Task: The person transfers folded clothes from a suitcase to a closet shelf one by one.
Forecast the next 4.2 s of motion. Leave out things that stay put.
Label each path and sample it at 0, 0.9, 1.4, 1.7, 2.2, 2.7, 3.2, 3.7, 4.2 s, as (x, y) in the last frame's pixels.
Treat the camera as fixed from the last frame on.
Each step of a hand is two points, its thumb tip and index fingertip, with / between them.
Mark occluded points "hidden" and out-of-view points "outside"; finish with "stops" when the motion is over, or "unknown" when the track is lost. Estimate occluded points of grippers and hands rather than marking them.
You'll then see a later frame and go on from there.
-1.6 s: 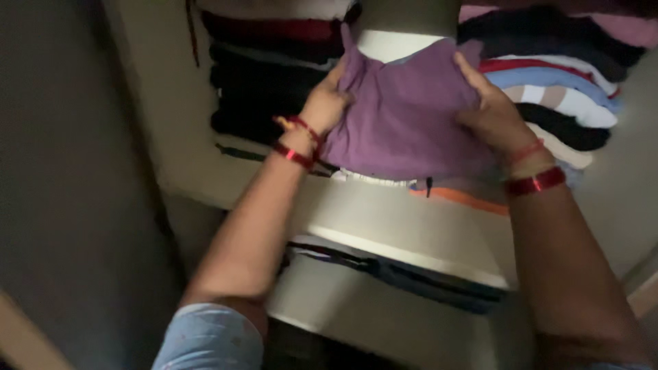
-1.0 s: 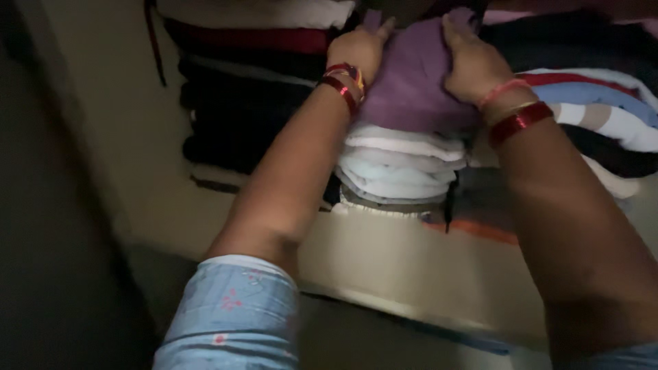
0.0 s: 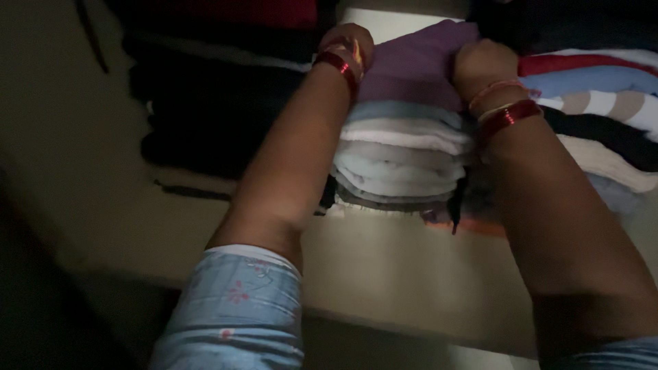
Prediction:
folded purple top: (409, 70) (418, 100) hidden hidden hidden hidden hidden hidden hidden
left hand: (358, 63)/(352, 59) (437, 163)/(434, 111) outside/(469, 362) outside unknown
right hand: (465, 64)/(473, 72) (454, 167)/(458, 128) outside outside unknown

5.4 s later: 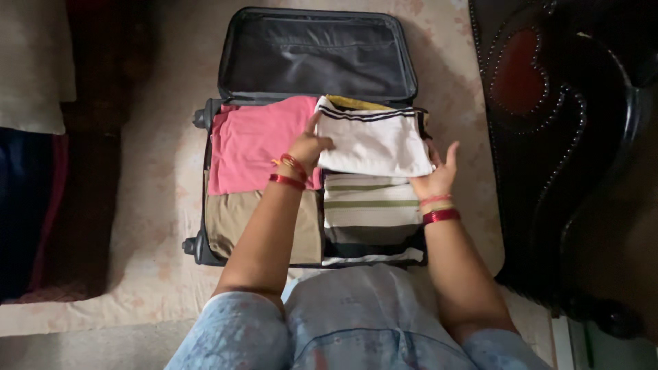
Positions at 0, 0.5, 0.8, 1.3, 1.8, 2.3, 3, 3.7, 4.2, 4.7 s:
folded white garment with black stripes: (374, 140) (371, 149) (380, 153) (434, 216) outside outside outside hidden hidden hidden
left hand: (333, 142)/(322, 112) (336, 152)/(333, 117) (336, 159)/(333, 115) (384, 215)/(396, 158) (550, 365)/(627, 338) outside outside unknown
right hand: (458, 143)/(424, 137) (408, 161)/(408, 127) (420, 175)/(428, 131) (474, 247)/(505, 211) outside outside outside unknown

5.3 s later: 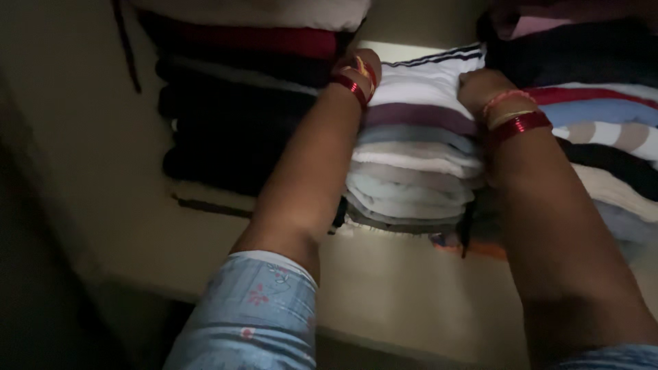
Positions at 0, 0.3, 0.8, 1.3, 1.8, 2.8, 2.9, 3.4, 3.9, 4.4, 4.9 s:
folded white garment with black stripes: (422, 82) (424, 82) (388, 81) (432, 109) hidden hidden hidden hidden hidden hidden hidden
left hand: (365, 66)/(369, 59) (372, 60)/(375, 60) (440, 94)/(442, 63) (452, 178)/(453, 139) outside unknown
right hand: (468, 89)/(465, 87) (464, 75)/(471, 78) (454, 80)/(454, 79) (482, 169)/(466, 157) outside unknown

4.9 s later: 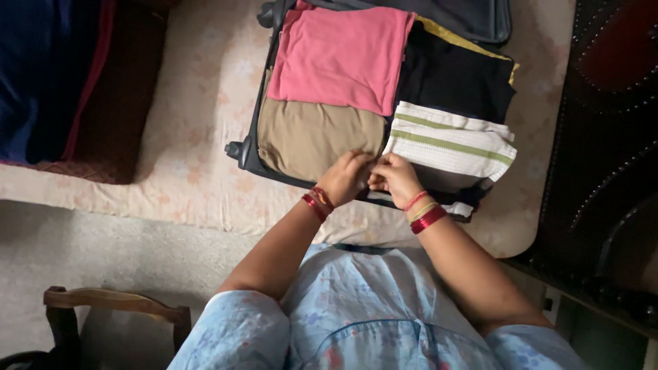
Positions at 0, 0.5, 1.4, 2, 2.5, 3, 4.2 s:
folded beige garment: (319, 139) (315, 138) (324, 143) (328, 144) (365, 151) (528, 232) outside
left hand: (369, 188)/(375, 161) (365, 170)/(361, 153) (242, 132)/(269, 127) (277, 141)/(284, 117) (307, 162)/(308, 98) (462, 225)/(501, 144) outside
right hand: (374, 165)/(376, 165) (359, 139)/(352, 145) (370, 158)/(362, 137) (376, 154)/(370, 126) (421, 172)/(425, 124) (574, 273)/(608, 221) outside

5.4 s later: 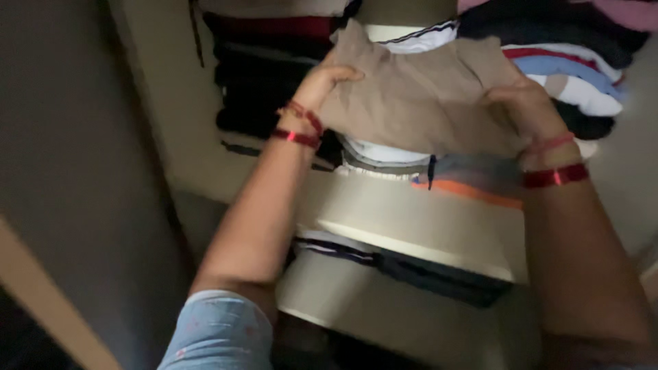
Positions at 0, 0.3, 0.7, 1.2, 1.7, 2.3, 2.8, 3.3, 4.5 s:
folded beige garment: (424, 95) (416, 53) (418, 33) (417, 40) (413, 43) (416, 46) (399, 43) hidden hidden
left hand: (356, 77)/(366, 50) (360, 30)/outside (373, 3)/outside (387, 28)/(381, 20) (403, 35)/(392, 24) (421, 29)/(410, 21) (401, 75)/(394, 48) (394, 155)/(386, 118) outside
right hand: (488, 94)/(480, 59) (463, 46)/(465, 1) (464, 10)/outside (464, 25)/(472, 20) (455, 33)/(459, 36) (432, 36)/(431, 26) (404, 70)/(399, 54) (395, 145)/(396, 125) outside

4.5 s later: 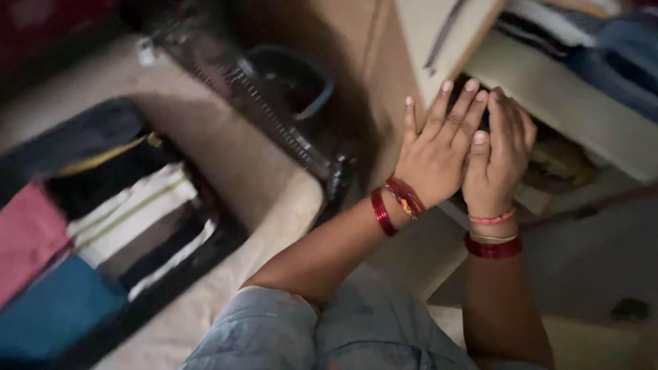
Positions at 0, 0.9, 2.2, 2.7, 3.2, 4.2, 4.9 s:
folded pink garment: (26, 238) (26, 238) (19, 245) (26, 244) (55, 235) (27, 219) (185, 189)
left hand: (477, 137)/(481, 94) (130, 225)/(100, 198) (46, 251)/(55, 250) outside/(23, 285) outside/(5, 263) outside (122, 186)/(96, 142)
right hand: (479, 129)/(492, 93) (112, 220)/(103, 204) (59, 210)/(58, 229) (52, 222)/(48, 204) (86, 205)/(72, 191) (61, 200)/(31, 159) (222, 199)/(223, 138)

